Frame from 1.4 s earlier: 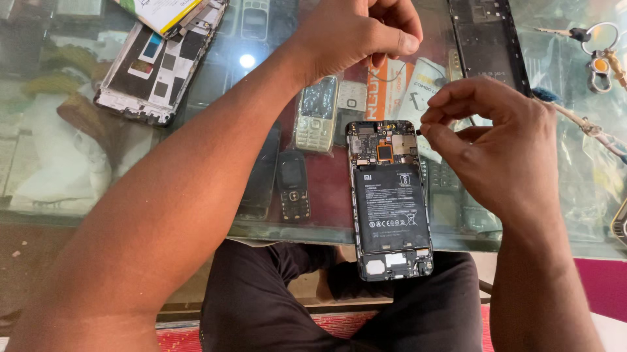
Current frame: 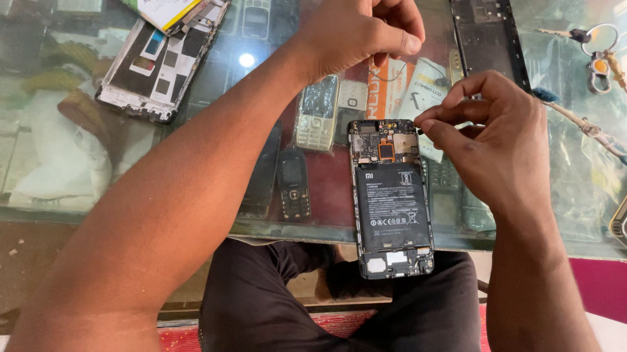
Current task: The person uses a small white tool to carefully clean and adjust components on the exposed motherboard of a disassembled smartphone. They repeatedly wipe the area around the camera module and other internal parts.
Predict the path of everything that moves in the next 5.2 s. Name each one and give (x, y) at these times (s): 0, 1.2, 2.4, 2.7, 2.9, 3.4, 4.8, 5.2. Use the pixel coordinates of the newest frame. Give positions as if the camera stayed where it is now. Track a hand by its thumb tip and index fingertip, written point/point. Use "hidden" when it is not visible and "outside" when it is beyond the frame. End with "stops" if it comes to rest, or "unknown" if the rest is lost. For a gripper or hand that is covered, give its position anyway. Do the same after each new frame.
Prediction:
right hand: (425, 117)/(447, 106) (428, 119)/(463, 101) (432, 128)/(428, 111) (439, 131)/(431, 119) (432, 130)/(426, 116) (455, 127)/(443, 110) (425, 125)/(445, 113) (427, 132)/(419, 117)

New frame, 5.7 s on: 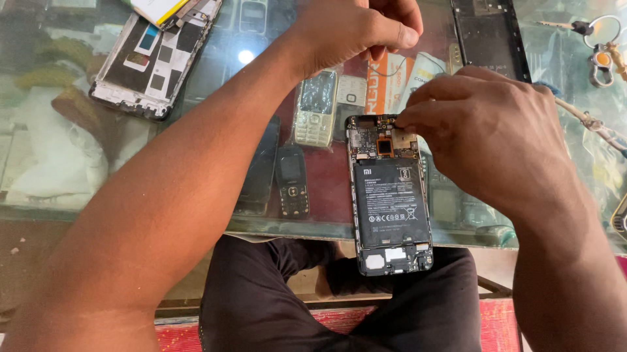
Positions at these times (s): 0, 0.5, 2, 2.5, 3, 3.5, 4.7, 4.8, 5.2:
right hand: (418, 116)/(404, 121) (424, 126)/(411, 123) (439, 111)/(432, 99) (419, 125)/(415, 127) (467, 78)/(468, 95) (454, 114)/(449, 107) (423, 132)/(428, 123) (422, 130)/(427, 121) (416, 132)/(422, 120)

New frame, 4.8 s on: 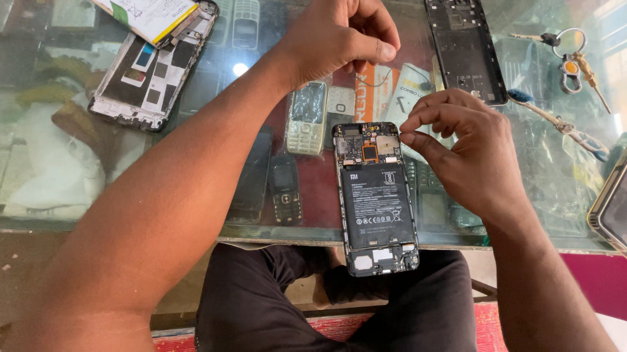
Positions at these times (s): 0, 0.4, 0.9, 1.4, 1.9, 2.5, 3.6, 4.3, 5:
right hand: (404, 135)/(408, 127) (400, 137)/(405, 126) (401, 136)/(399, 124) (401, 135)/(401, 125) (399, 133)/(399, 123) (406, 130)/(407, 123) (398, 126)/(405, 119) (433, 99)/(435, 92) (409, 116)/(414, 108)

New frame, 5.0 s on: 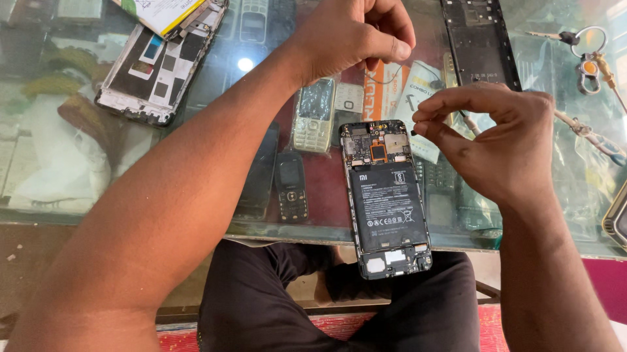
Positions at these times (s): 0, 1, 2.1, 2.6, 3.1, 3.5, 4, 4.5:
left hand: (403, 52)/(402, 49) (404, 52)/(402, 50) (405, 69)/(410, 61) (426, 110)/(427, 97) (419, 102)/(426, 100) (416, 103)/(425, 104) (449, 94)/(437, 87) (443, 98)/(438, 94)
right hand: (420, 115)/(427, 108) (423, 122)/(420, 111) (426, 119)/(422, 111) (439, 106)/(472, 94) (438, 106)/(485, 87) (434, 105)/(482, 83) (454, 100)/(448, 86) (446, 102)/(441, 94)

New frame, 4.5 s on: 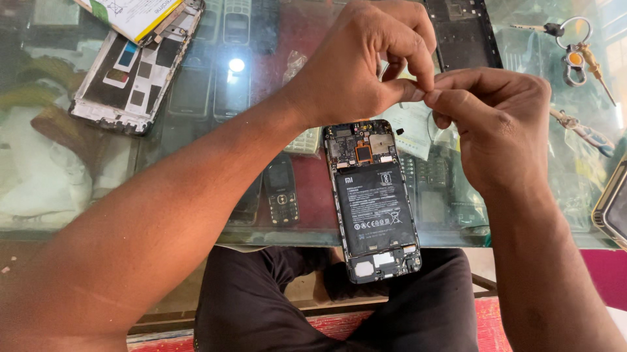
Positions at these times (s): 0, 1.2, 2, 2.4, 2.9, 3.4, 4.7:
left hand: (435, 95)/(429, 91) (405, 93)/(405, 70) (373, 130)/(381, 114) stops
right hand: (439, 98)/(434, 90) (420, 117)/(422, 113) (405, 130)/(401, 115) (404, 133)/(404, 117) (402, 133)/(403, 120) (421, 124)/(401, 117) (434, 129)/(406, 119)

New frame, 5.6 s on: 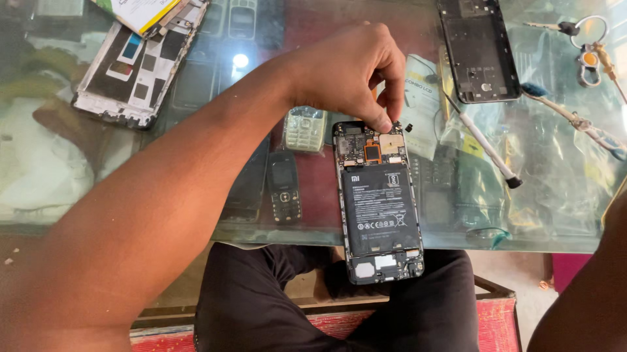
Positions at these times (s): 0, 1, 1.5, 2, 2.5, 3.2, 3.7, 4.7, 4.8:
disassembled Mi smartphone: (378, 202) (378, 203) (377, 197) (377, 197) (377, 196) (377, 197) (378, 196) (372, 194) (370, 193)
white precision screwdriver with black cap: (483, 142) (502, 11) (483, 43) (470, 54) (468, 56) (467, 57) (461, 65) stops
right hand: (569, 131)/(576, 116) outside (481, 53)/outside (462, 63)/(524, 9) (458, 65)/(520, 9) (461, 68)/(517, 4) (441, 84)/(512, 11) (426, 92)/(511, 24) (422, 92)/(521, 21)

